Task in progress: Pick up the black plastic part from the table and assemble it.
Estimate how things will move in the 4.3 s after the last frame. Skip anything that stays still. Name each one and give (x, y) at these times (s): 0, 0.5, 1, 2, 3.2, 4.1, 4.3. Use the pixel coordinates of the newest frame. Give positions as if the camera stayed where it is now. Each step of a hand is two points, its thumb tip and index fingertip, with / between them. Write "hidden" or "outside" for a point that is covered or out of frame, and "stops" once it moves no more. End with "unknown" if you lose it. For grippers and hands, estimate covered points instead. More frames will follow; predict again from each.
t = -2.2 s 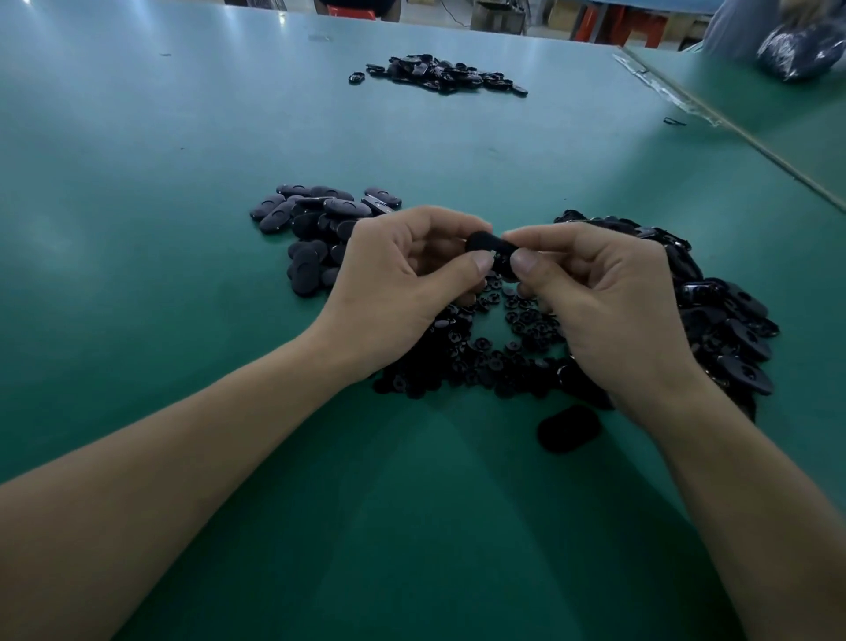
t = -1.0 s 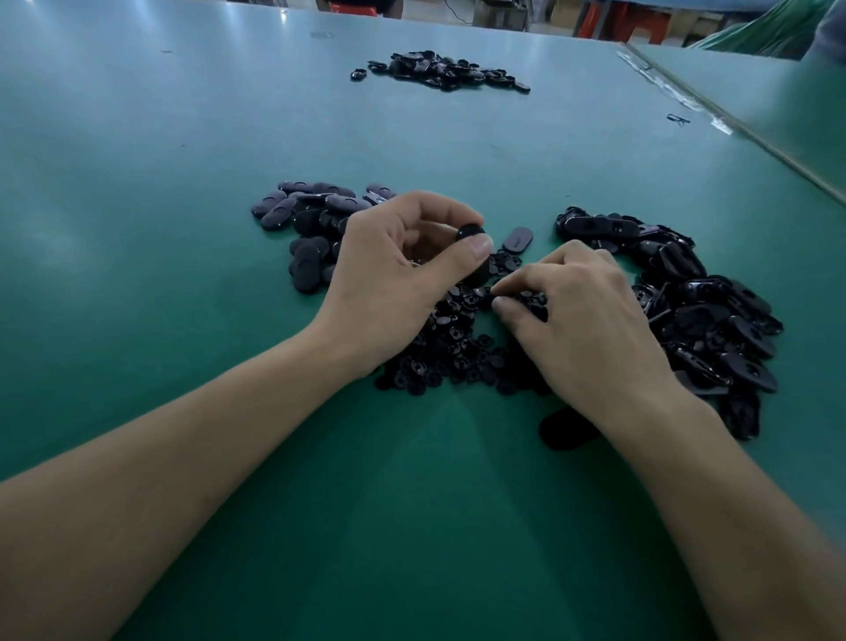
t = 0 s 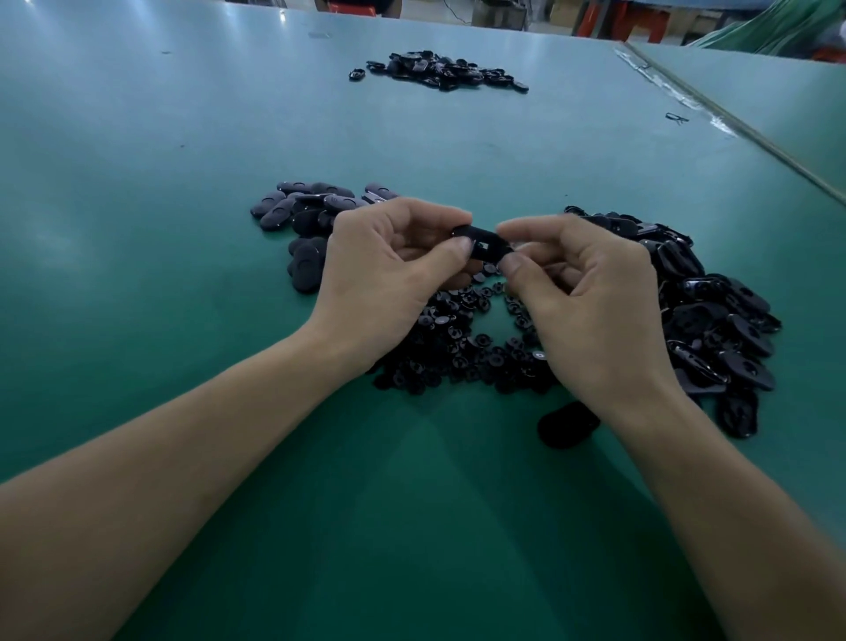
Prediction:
left hand: (466, 246)/(470, 228) (477, 262)/(482, 239) (478, 272)/(487, 245) (477, 263)/(489, 242) (483, 260)/(492, 234) (480, 258)/(488, 235) (475, 256)/(479, 242)
right hand: (505, 254)/(494, 231) (498, 254)/(500, 245) (501, 252)/(499, 246) (491, 260)/(501, 259) (495, 263)/(495, 228) (494, 253)/(505, 243) (489, 259)/(503, 248)

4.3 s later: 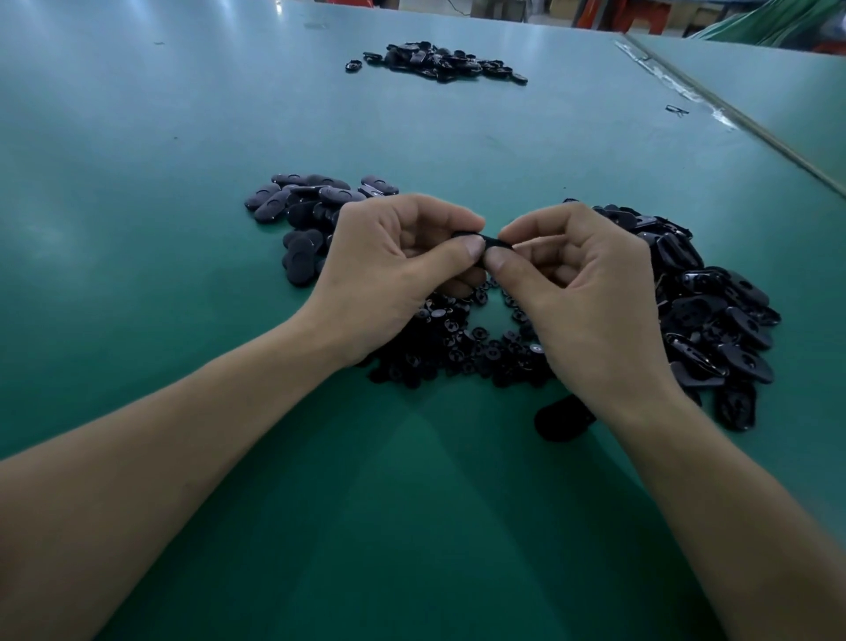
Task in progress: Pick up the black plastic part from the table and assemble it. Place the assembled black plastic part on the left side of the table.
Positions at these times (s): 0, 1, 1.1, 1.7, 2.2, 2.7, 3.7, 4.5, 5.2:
black oval plastic part: (482, 243) (483, 249) (484, 249) (438, 198) (390, 201) (350, 216) stops
black oval plastic part: hidden hidden hidden hidden hidden (511, 241) (472, 232) (471, 248) (486, 252)
left hand: (472, 248)/(476, 234) (480, 265)/(484, 241) (480, 265)/(481, 241) (437, 211)/(439, 181) (397, 190)/(397, 180) (369, 181)/(364, 163) (458, 225)/(464, 211) (471, 249)/(476, 230) (477, 258)/(485, 238)
right hand: (486, 251)/(500, 239) (493, 258)/(496, 255) (495, 257)/(496, 255) (594, 274)/(591, 244) (610, 250)/(604, 258) (537, 228)/(522, 260) (475, 293)/(477, 285) (500, 252)/(475, 241) (500, 249)/(511, 248)

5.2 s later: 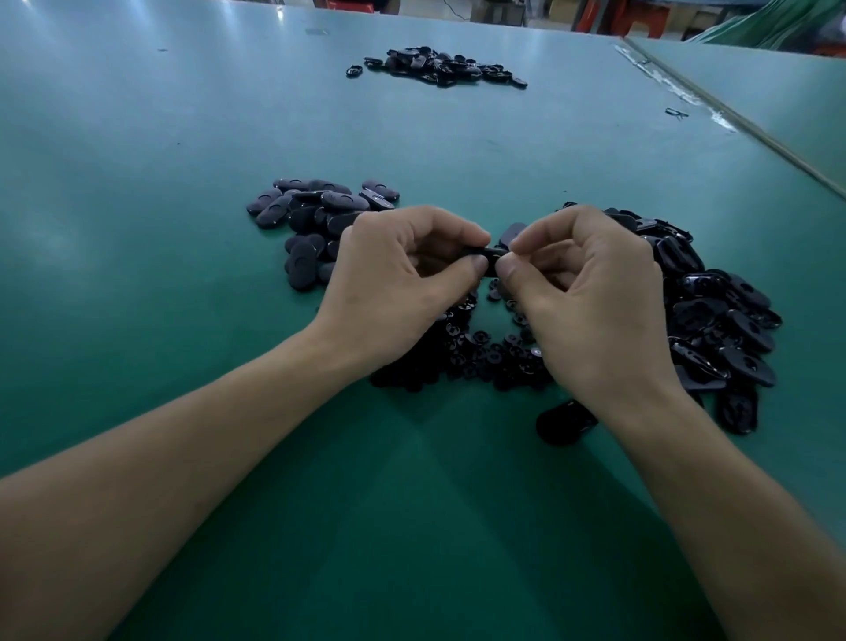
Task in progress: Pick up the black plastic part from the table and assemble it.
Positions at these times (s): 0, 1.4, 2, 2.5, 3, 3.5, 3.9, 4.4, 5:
right hand: (502, 254)/(513, 253) (513, 276)/(515, 283) (496, 273)/(493, 266) (504, 263)/(540, 269) (494, 273)/(515, 267) (504, 256)/(533, 258) (507, 260)/(547, 257) (504, 272)/(523, 274) (495, 263)/(494, 234)

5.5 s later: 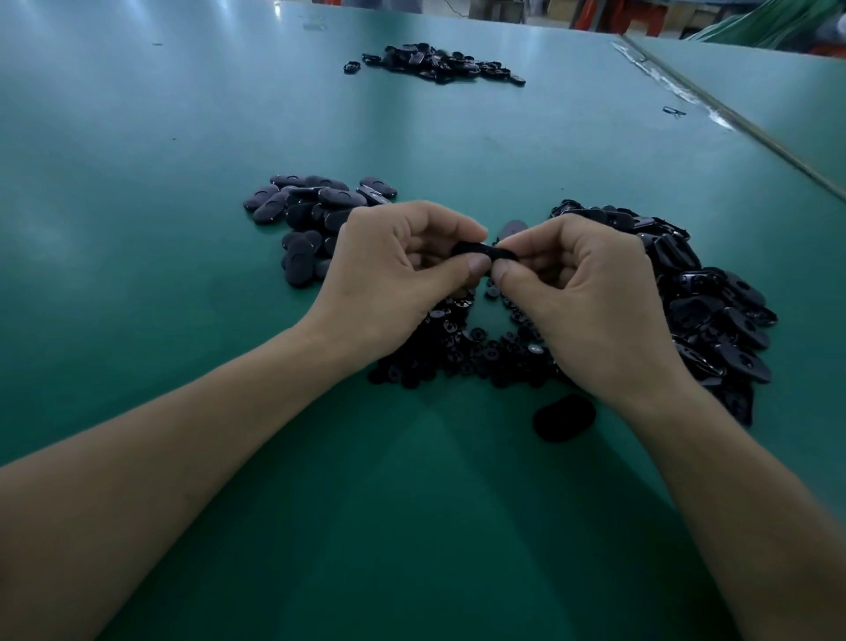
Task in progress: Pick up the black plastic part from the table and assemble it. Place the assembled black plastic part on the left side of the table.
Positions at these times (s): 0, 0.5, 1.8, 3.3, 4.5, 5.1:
black oval plastic part: (484, 252) (483, 256) (364, 207) (345, 217) hidden hidden
black oval plastic part: hidden hidden (561, 277) (483, 248) (460, 229) (483, 243)
left hand: (481, 269)/(484, 240) (480, 263)/(481, 242) (374, 196)/(379, 191) (500, 257)/(496, 226) (454, 224)/(454, 205) (476, 255)/(480, 229)
right hand: (491, 262)/(497, 256) (494, 265)/(493, 249) (572, 276)/(568, 279) (508, 239)/(509, 208) (506, 247)/(487, 236) (500, 250)/(502, 239)

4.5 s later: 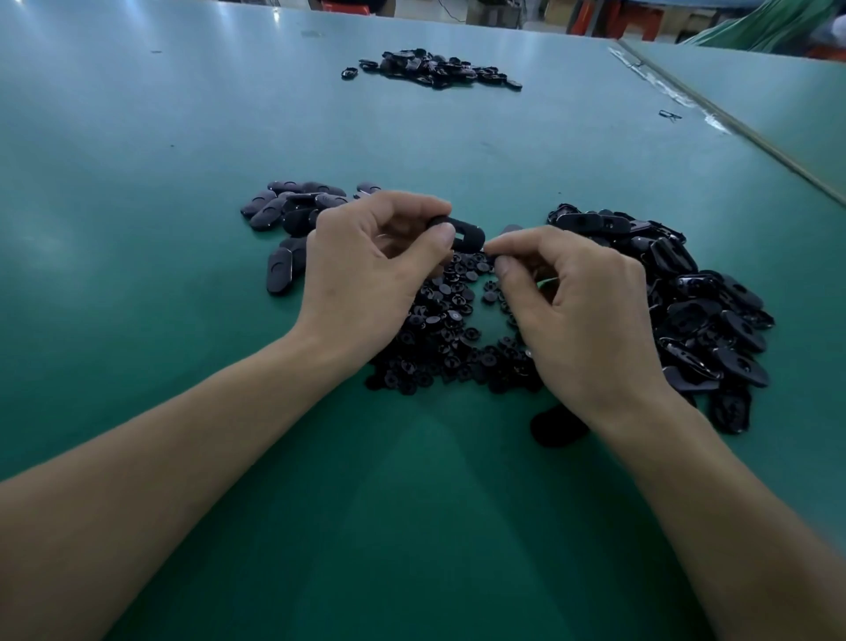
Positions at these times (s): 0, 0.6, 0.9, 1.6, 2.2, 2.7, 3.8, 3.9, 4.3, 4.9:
black oval plastic part: (456, 234) (479, 248) (478, 253) (467, 242) (475, 256) (476, 261) (379, 211) (371, 215) (369, 224) hidden
black oval plastic part: hidden hidden hidden hidden hidden hidden hidden hidden (563, 252) (506, 240)
left hand: (450, 229)/(449, 210) (472, 260)/(476, 235) (476, 268)/(486, 242) (472, 255)/(478, 231) (480, 271)/(479, 227) (479, 279)/(479, 251) (385, 187)/(392, 183) (375, 192)/(379, 191) (365, 181)/(356, 170) (490, 229)/(485, 242)
right hand: (502, 252)/(483, 241) (495, 255)/(498, 245) (489, 261)/(495, 253) (479, 263)/(468, 241) (490, 263)/(496, 248) (492, 270)/(495, 263) (597, 288)/(573, 278) (600, 287)/(572, 266) (558, 240)/(550, 209) (479, 262)/(499, 234)

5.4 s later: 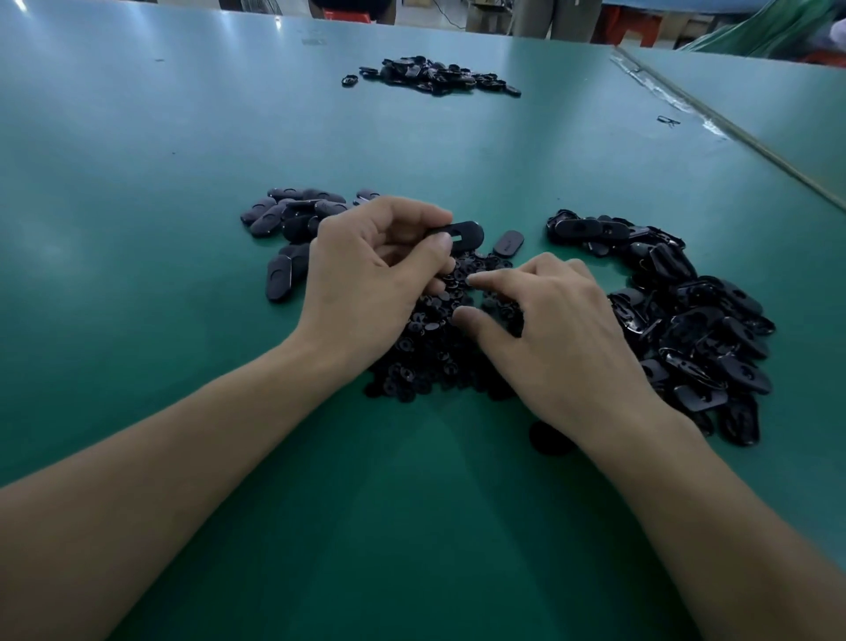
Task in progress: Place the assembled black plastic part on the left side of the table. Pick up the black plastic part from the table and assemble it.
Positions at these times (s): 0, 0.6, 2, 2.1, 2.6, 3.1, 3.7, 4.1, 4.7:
black oval plastic part: (456, 237) (454, 242) (470, 264) (470, 264) (463, 262) (480, 261) (482, 266) stops
left hand: (444, 239)/(451, 224) (441, 243)/(451, 222) (474, 277)/(488, 247) (473, 277)/(486, 248) (473, 271)/(480, 242) (475, 273)/(482, 246) (477, 281)/(486, 260) stops
right hand: (456, 305)/(466, 271) (491, 261)/(493, 283) (490, 269)/(485, 265) (490, 272)/(485, 265) (490, 269)/(482, 249) (488, 272)/(494, 254) (490, 279)/(491, 246) (490, 281)/(490, 268) (492, 278)/(496, 273)

